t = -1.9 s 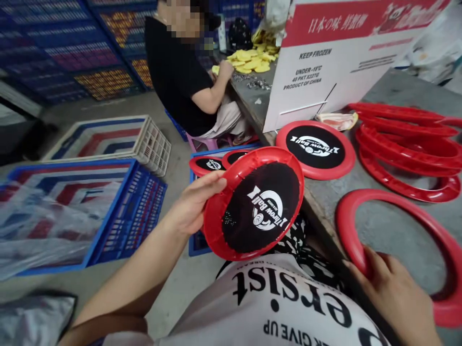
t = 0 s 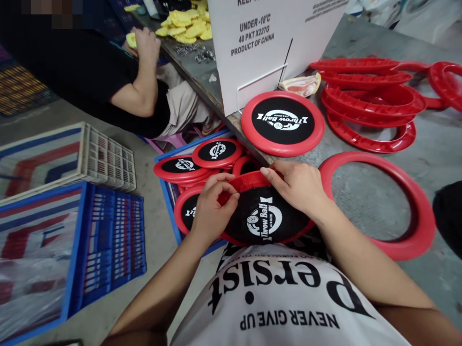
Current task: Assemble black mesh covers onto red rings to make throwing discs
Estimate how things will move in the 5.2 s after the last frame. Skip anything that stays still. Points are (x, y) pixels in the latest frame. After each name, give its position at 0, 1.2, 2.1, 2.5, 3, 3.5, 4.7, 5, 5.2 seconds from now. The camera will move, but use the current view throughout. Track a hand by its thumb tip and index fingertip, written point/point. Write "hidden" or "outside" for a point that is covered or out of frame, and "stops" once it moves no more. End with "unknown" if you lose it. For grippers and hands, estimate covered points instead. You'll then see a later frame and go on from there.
red ring with black Throw Ball mesh: (267, 210) (267, 210) (274, 213) (270, 214) (258, 209) (247, 209) (200, 205) (201, 201) (198, 199)
plain red outer ring: (375, 205) (375, 205) (375, 205) (375, 205) (375, 205) (367, 203) (212, 196) (202, 201) (199, 200)
left hand: (235, 193)/(235, 197) (234, 194)/(234, 197) (242, 195)/(241, 199) (240, 193)/(241, 197) (231, 188)/(228, 173) (222, 186)/(226, 181) (101, 192)/(152, 187) (125, 216)/(142, 193) (132, 223)/(142, 197)
right hand: (262, 168)/(273, 179) (266, 169)/(271, 174) (253, 192)/(255, 195) (251, 191)/(254, 193) (365, 171)/(367, 157) (401, 211)/(411, 217) (268, 162)/(270, 136) (258, 164)/(260, 139) (256, 163)/(261, 137)

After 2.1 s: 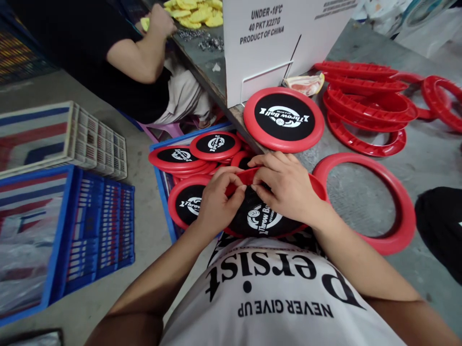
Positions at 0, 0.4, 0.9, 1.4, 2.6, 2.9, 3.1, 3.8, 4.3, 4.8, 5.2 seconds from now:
red ring with black Throw Ball mesh: (273, 204) (269, 204) (256, 200) (246, 199) (200, 191) (201, 187) (199, 186) (199, 211) (201, 211) (204, 199) (190, 167)
plain red outer ring: (362, 203) (362, 203) (362, 203) (358, 202) (212, 184) (203, 188) (199, 187) (202, 211) (205, 211) (207, 201) (192, 174)
left hand: (242, 185)/(241, 189) (240, 183)/(241, 187) (232, 177)/(229, 163) (223, 174)/(226, 171) (99, 168)/(152, 170) (127, 194)/(143, 173) (132, 202)/(142, 178) (172, 217)/(156, 186) (180, 215)/(175, 190) (182, 213)/(182, 189) (171, 181)/(156, 151)
right hand: (254, 182)/(256, 186) (252, 181)/(255, 184) (361, 169)/(365, 155) (388, 210)/(396, 216) (270, 155)/(274, 129) (259, 156)/(263, 131) (258, 155)/(265, 129) (233, 179)/(241, 166) (230, 183)/(237, 169) (228, 192)/(223, 165) (211, 189)/(212, 172)

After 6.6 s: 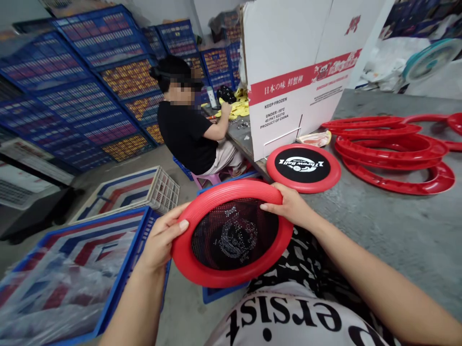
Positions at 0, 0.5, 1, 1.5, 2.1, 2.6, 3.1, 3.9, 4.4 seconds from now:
red ring with black Throw Ball mesh: (232, 235) (237, 207) (226, 209) (219, 225) (260, 248) (289, 241) (285, 241) (295, 246) (293, 269)
plain red outer ring: (232, 234) (237, 204) (227, 206) (222, 226) (260, 253) (288, 264) (288, 284) (285, 287) (275, 293)
left hand: (191, 219)/(198, 203) (207, 212)/(205, 202) (236, 215)/(232, 207) (217, 236)/(214, 215) (231, 244)/(230, 209) (255, 251)/(265, 249) (261, 300)/(265, 287) (265, 308)/(264, 296) (248, 305)/(240, 310)
right hand: (260, 205)/(266, 197) (257, 208)/(265, 194) (244, 228)/(237, 214) (247, 225)/(244, 202) (281, 232)/(278, 215) (333, 255)/(315, 249) (325, 250)/(310, 247) (360, 279)/(327, 254) (365, 311)/(325, 272)

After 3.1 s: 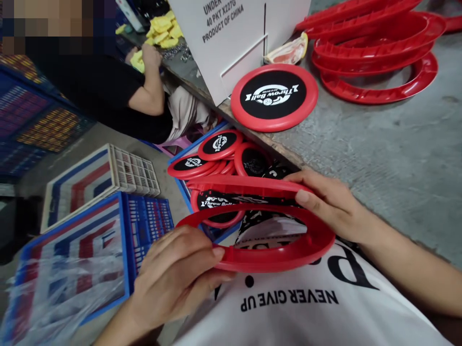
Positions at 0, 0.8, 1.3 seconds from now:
red ring with black Throw Ball mesh: (251, 193) (262, 195) (260, 220)
left hand: (224, 265)/(227, 252) (230, 270)/(227, 260) (221, 263)/(209, 274)
right hand: (293, 191)/(280, 191) (329, 212)/(296, 194) (332, 241)/(293, 214)

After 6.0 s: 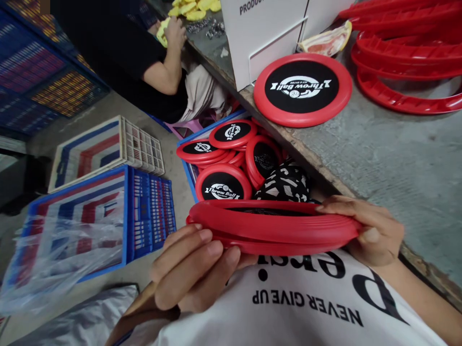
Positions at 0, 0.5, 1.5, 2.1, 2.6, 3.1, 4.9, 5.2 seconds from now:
red ring with black Throw Ball mesh: (274, 218) (278, 216) (284, 219) (295, 209) (300, 209) (313, 213) hidden (323, 153)
plain red outer ring: (270, 239) (273, 236) (283, 235) (290, 222) (283, 244) (291, 246) outside outside
right hand: (364, 233)/(321, 211) (361, 227)/(322, 211) (365, 218)/(315, 209) (315, 220)/(314, 224) (331, 235)/(339, 247) (339, 235)/(328, 243) outside outside

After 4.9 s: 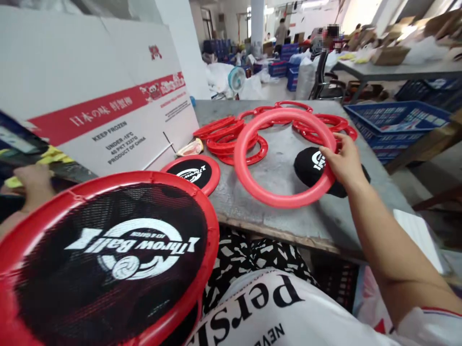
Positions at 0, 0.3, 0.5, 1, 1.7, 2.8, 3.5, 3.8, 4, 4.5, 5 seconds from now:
red ring with black Throw Ball mesh: hidden (218, 217) (240, 207) (241, 184) (230, 165) (237, 160) (232, 161) (234, 159) (234, 158) (233, 157) (230, 160)
plain red outer ring: (286, 158) (317, 157) (315, 165) (319, 164) stops
right hand: (319, 148)/(328, 134) (341, 155)/(346, 153) (340, 156)/(347, 155) (275, 137)/(265, 133) (261, 142)/(257, 139) (271, 141)/(263, 141) (265, 141)/(260, 144) (266, 141)/(262, 143) (266, 141)/(263, 143) (265, 141)/(262, 143) (264, 144)/(261, 142)

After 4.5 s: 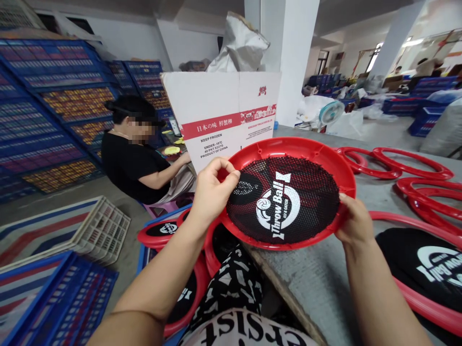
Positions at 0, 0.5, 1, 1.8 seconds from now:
red ring with black Throw Ball mesh: (284, 194) (280, 195) (289, 236) (305, 262)
left hand: (237, 172)/(233, 175) (241, 175)/(235, 179) (274, 202)/(267, 206) (285, 217)/(282, 222)
right hand: (334, 193)/(329, 193) (331, 196)/(328, 191) (319, 212)/(313, 204) (307, 220)/(302, 222)

